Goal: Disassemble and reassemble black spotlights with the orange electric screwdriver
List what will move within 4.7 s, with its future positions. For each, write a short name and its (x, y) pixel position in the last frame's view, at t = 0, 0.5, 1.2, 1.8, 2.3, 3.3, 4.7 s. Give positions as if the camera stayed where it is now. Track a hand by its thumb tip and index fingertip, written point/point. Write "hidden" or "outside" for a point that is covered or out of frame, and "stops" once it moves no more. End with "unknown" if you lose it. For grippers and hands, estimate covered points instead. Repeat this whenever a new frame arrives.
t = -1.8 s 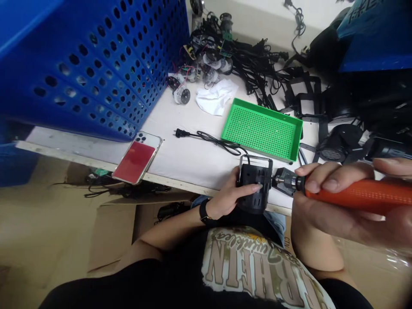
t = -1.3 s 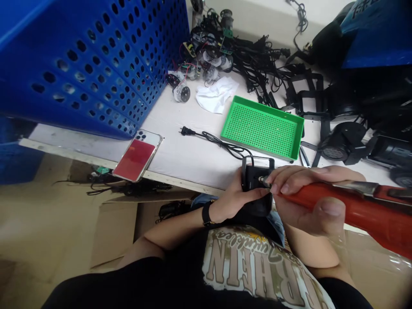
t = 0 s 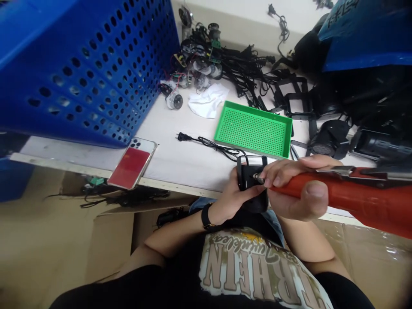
orange electric screwdriver: (351, 194) (344, 194) (355, 198) (347, 226) (336, 222) (341, 213) (359, 205)
black spotlight with bracket and cord: (252, 185) (251, 183) (250, 185) (247, 174) (247, 175) (246, 171) (240, 170)
left hand: (265, 186)/(250, 171) (260, 183)/(249, 168) (258, 185)/(249, 169) (253, 172)/(244, 160) (255, 173)/(243, 161) (251, 170)/(241, 156) (240, 168)/(239, 153)
right hand: (309, 188)/(313, 165) (333, 191)/(331, 161) (333, 198)/(331, 169) (326, 238)/(321, 200) (307, 222)/(305, 198) (362, 226)/(344, 187) (378, 211)/(363, 182)

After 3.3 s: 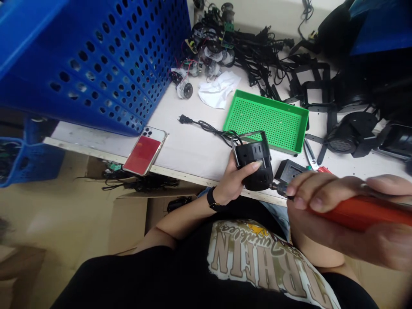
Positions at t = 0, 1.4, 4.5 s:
orange electric screwdriver: (364, 212) (380, 206) (382, 60)
black spotlight with bracket and cord: (254, 163) (248, 162) (406, 134)
left hand: (260, 162)/(250, 148) (248, 159)/(248, 145) (270, 182)/(266, 177)
right hand: (390, 228)/(371, 183) (409, 213)/(393, 179) (411, 133)/(410, 108)

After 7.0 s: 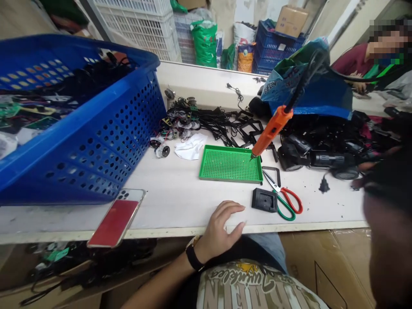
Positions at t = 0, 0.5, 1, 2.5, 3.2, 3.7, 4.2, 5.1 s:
orange electric screwdriver: (272, 130) (272, 130) (272, 130) (277, 130) (281, 186) (291, 197) (293, 188) (296, 207)
black spotlight with bracket and cord: hidden (249, 203) (226, 198) (223, 207) (222, 208) (223, 205) stops
left hand: (243, 222)/(247, 209) (244, 220)/(232, 196) (210, 190)/(215, 186) (215, 196)/(223, 195) (215, 198)/(218, 194) (219, 196)/(218, 193) (220, 192)/(220, 189) (223, 193)/(218, 189)

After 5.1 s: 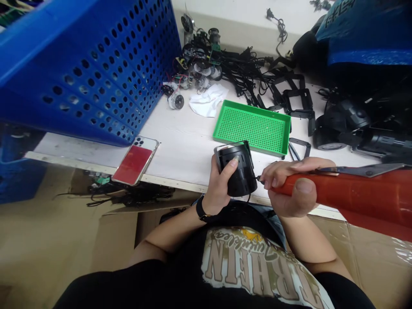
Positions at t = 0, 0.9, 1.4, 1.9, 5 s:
orange electric screwdriver: (348, 194) (356, 184) (365, 178) hidden (334, 194)
black spotlight with bracket and cord: (236, 170) (237, 172) (236, 171) (238, 169) (244, 164)
left hand: (236, 157)/(231, 152) (229, 169)/(248, 164) (211, 169)/(247, 163) (219, 167)/(249, 164) (240, 181)/(239, 154)
right hand: (297, 182)/(302, 168) (356, 180)/(345, 155) (389, 175)/(358, 141) unknown

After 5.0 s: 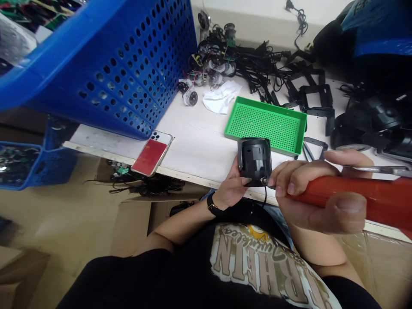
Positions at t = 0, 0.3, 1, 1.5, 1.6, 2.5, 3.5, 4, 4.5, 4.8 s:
orange electric screwdriver: (357, 195) (356, 172) (343, 165) (353, 169) (367, 174) (384, 177) (381, 167) (390, 171) (379, 106) (382, 101)
black spotlight with bracket and cord: (255, 161) (257, 166) (258, 171) (256, 171) (255, 171) (260, 174) (252, 187) (247, 189) (259, 193) (262, 188)
left hand: (251, 178)/(250, 151) (259, 177)/(252, 151) (259, 165)/(253, 155) (249, 160)/(253, 158) (250, 161)/(254, 155) (265, 171)/(255, 161) (222, 162)/(266, 172) (220, 166)/(265, 167) (241, 159)/(272, 165) (248, 161)/(282, 176)
right hand: (356, 201)/(340, 162) outside/(380, 138) (327, 160)/(298, 168) (380, 165)/(358, 133) outside/(392, 128) (341, 162)/(310, 152) outside/(395, 105) outside (274, 150)/(276, 130) (266, 169)/(264, 154)

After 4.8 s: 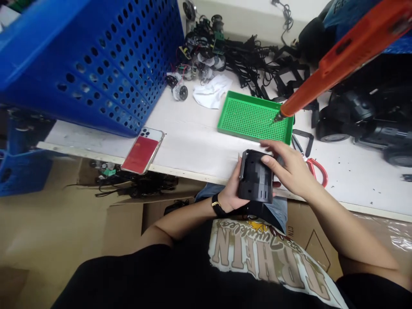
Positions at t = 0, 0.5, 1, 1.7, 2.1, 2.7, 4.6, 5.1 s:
black spotlight with bracket and cord: (256, 177) (251, 205) (259, 220) (258, 224) (261, 220) (257, 224) (251, 172) (244, 153)
left hand: (242, 152)/(274, 165) (236, 176)/(261, 184) (249, 188)/(261, 189) (259, 247)/(272, 196) (258, 241)/(274, 191) (247, 226)/(261, 195) (230, 153)/(249, 153) (218, 140)/(238, 137)
right hand: (259, 158)/(257, 145) (252, 194)/(253, 177) (264, 225)/(267, 203) (266, 227)/(253, 195) (256, 183)/(254, 179) (247, 208)/(268, 211) (240, 206)/(259, 160) (245, 173)/(261, 136)

